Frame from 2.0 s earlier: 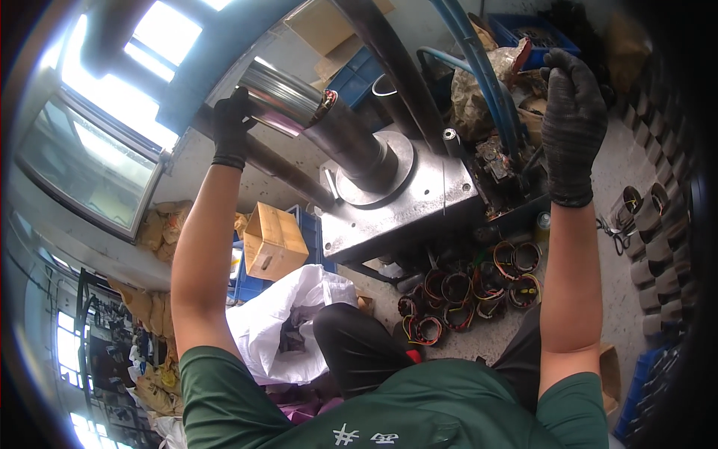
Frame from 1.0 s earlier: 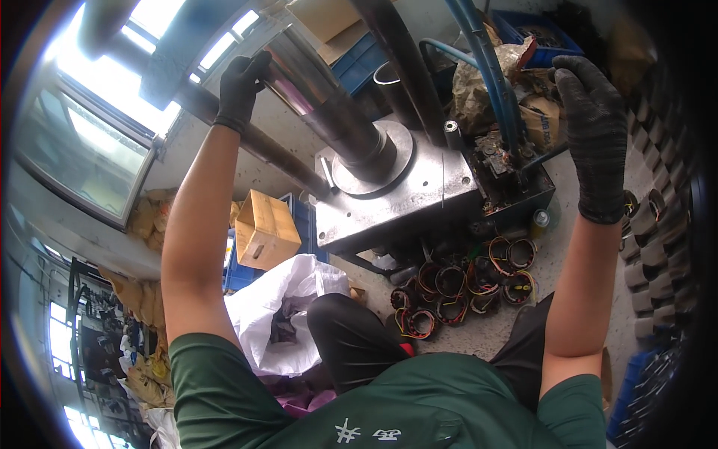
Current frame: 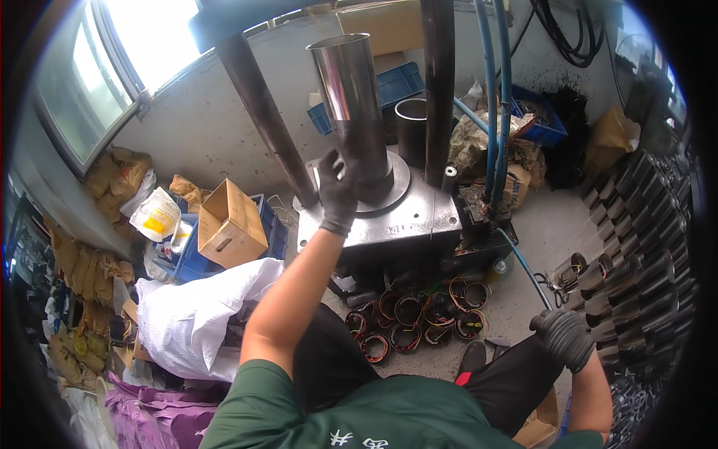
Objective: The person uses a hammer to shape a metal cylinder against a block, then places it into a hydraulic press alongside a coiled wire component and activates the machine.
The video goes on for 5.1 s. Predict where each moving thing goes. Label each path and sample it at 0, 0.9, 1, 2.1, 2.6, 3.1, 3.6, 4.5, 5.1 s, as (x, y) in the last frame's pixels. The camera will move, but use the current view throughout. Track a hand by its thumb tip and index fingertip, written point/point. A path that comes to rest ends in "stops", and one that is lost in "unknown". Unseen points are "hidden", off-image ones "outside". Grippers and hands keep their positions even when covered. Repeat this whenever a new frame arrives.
blue press control lever: (526, 267) (517, 268) (516, 268) (516, 269) (517, 267) (516, 232) (515, 257) stops
left hand: (354, 161)/(332, 149) (374, 188)/(351, 173) (374, 187)/(352, 174) (373, 194)/(349, 167) unknown
right hand: (534, 336)/(535, 330) (532, 331)/(539, 329) (532, 330)/(539, 329) (536, 330)/(538, 325) (541, 333)/(538, 327) (567, 205)/(566, 173) (551, 312)/(544, 303) (549, 314)/(543, 311) (552, 313)/(544, 301)

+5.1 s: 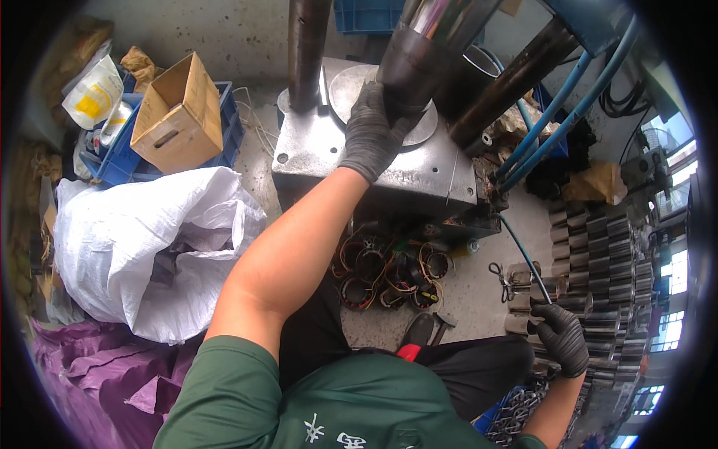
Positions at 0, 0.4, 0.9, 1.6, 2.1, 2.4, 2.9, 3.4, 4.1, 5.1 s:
right hand: (543, 327)/(537, 313) (527, 339)/(526, 333) (526, 338)/(529, 335) (537, 330)/(533, 318) (536, 330)/(530, 321) (540, 328)/(532, 320) (538, 327)/(531, 321) (547, 320)/(540, 314) (547, 321)/(541, 310) (541, 326)/(532, 321)

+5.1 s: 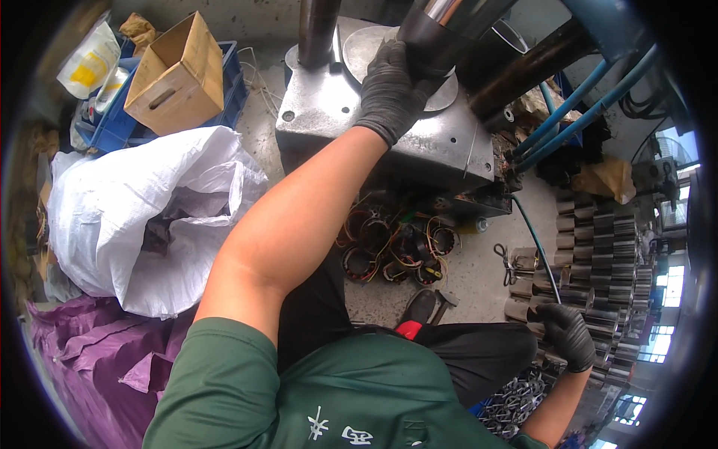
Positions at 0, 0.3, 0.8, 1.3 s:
right hand: (548, 318)/(539, 311) (552, 318)/(541, 315) (556, 312)/(549, 308) (578, 294)/(575, 285)

